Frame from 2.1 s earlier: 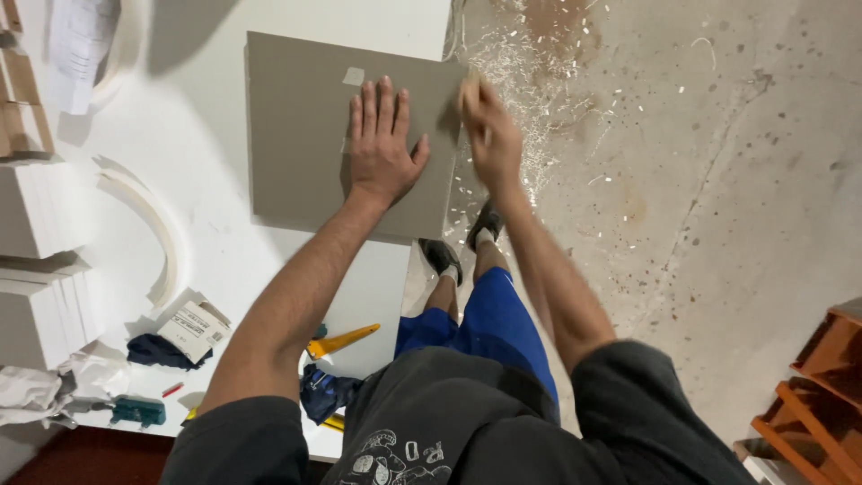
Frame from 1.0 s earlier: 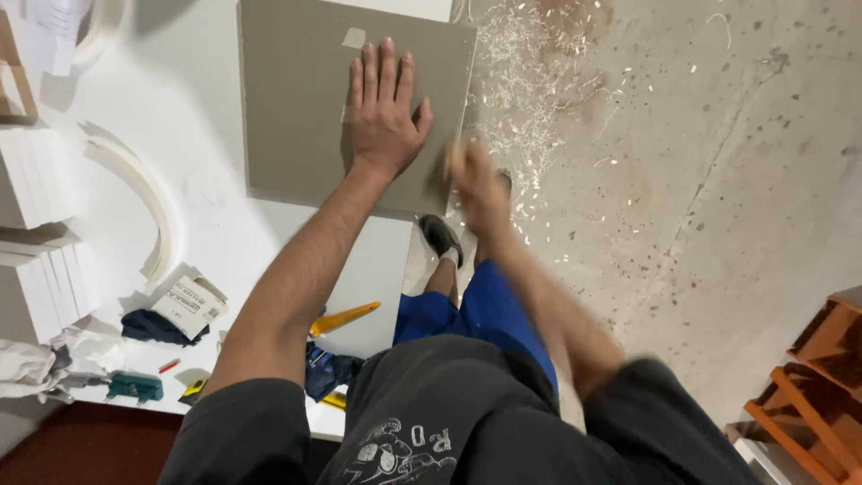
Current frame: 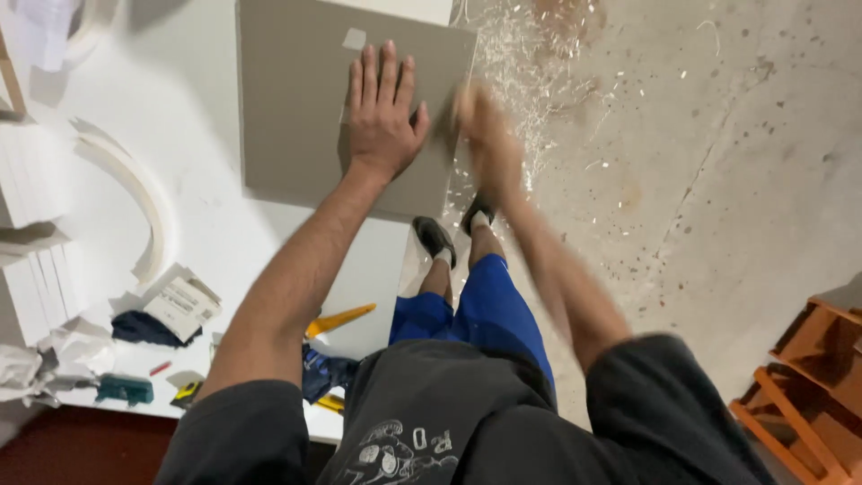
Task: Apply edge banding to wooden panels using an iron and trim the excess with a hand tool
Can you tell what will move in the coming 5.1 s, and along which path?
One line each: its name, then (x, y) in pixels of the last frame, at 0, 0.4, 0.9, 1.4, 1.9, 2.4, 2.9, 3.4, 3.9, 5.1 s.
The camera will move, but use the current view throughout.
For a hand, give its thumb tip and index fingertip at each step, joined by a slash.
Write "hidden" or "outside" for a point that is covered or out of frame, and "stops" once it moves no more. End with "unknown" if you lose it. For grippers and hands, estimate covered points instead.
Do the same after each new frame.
grey panel with two stickers: (353, 110) (356, 105) (358, 108) (351, 116) (351, 115) (359, 132) (361, 111) (361, 108) (350, 132) (286, 125)
tan sanding block: (463, 106) (471, 69) (455, 184) (438, 205) (437, 175) (363, 269) stops
left hand: (426, 103)/(412, 56) (427, 103)/(414, 57) (427, 106)/(416, 60) (420, 104)/(411, 60) (417, 102)/(411, 63) (378, 109)/(368, 81) (363, 145)/(345, 109) (380, 158)/(371, 152) (440, 198)/(446, 200) (261, 244)/(256, 251)
right hand: (469, 120)/(461, 107) (471, 89)/(462, 88) (463, 177)/(461, 152) (443, 202)/(442, 195) (442, 190)/(441, 180) (415, 266)/(381, 261) (530, 25)/outside (495, 203)/(497, 199) (471, 13)/(476, 9) outside

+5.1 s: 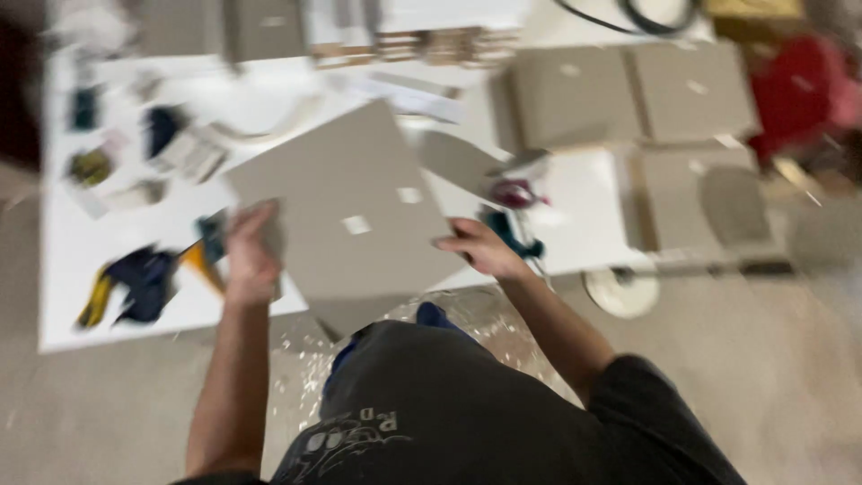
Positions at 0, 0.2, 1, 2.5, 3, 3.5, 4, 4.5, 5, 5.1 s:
grey panel with two stickers: (345, 218) (337, 187) (354, 200) (372, 242) (354, 238) (339, 247) stops
left hand: (267, 209)/(259, 206) (258, 213)/(255, 209) (219, 247)/(241, 233) (318, 268)/(300, 258) (312, 267)/(296, 258) (569, 325)/(576, 286) (630, 239)/(620, 236) (655, 214)/(633, 214) (656, 197)/(635, 215) (647, 204)/(628, 219)
right hand: (450, 236)/(446, 226) (484, 211)/(449, 216) (430, 215)/(426, 218) (415, 218)/(427, 217) (404, 246)/(409, 256) (625, 289)/(585, 292) (722, 218)/(725, 217) (739, 194)/(744, 200) (757, 199)/(751, 205) (755, 206)/(748, 211)

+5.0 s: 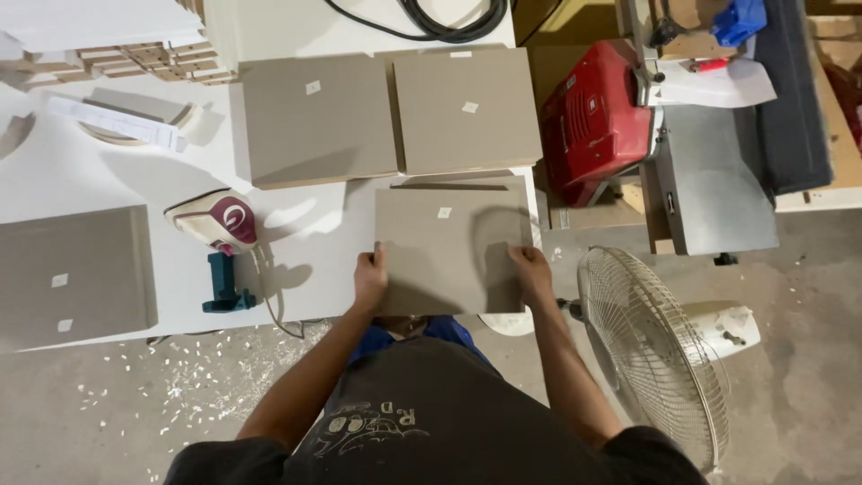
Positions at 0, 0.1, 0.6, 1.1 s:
small stack of grey panels with one sticker: (451, 251) (444, 257) (460, 176) (462, 125)
left hand: (381, 243)/(378, 259) (373, 250)/(372, 263) (400, 186)/(388, 177) (415, 143)/(398, 138)
right hand: (508, 247)/(519, 250) (505, 254)/(516, 255) (520, 177)/(535, 179) (516, 123)/(535, 121)

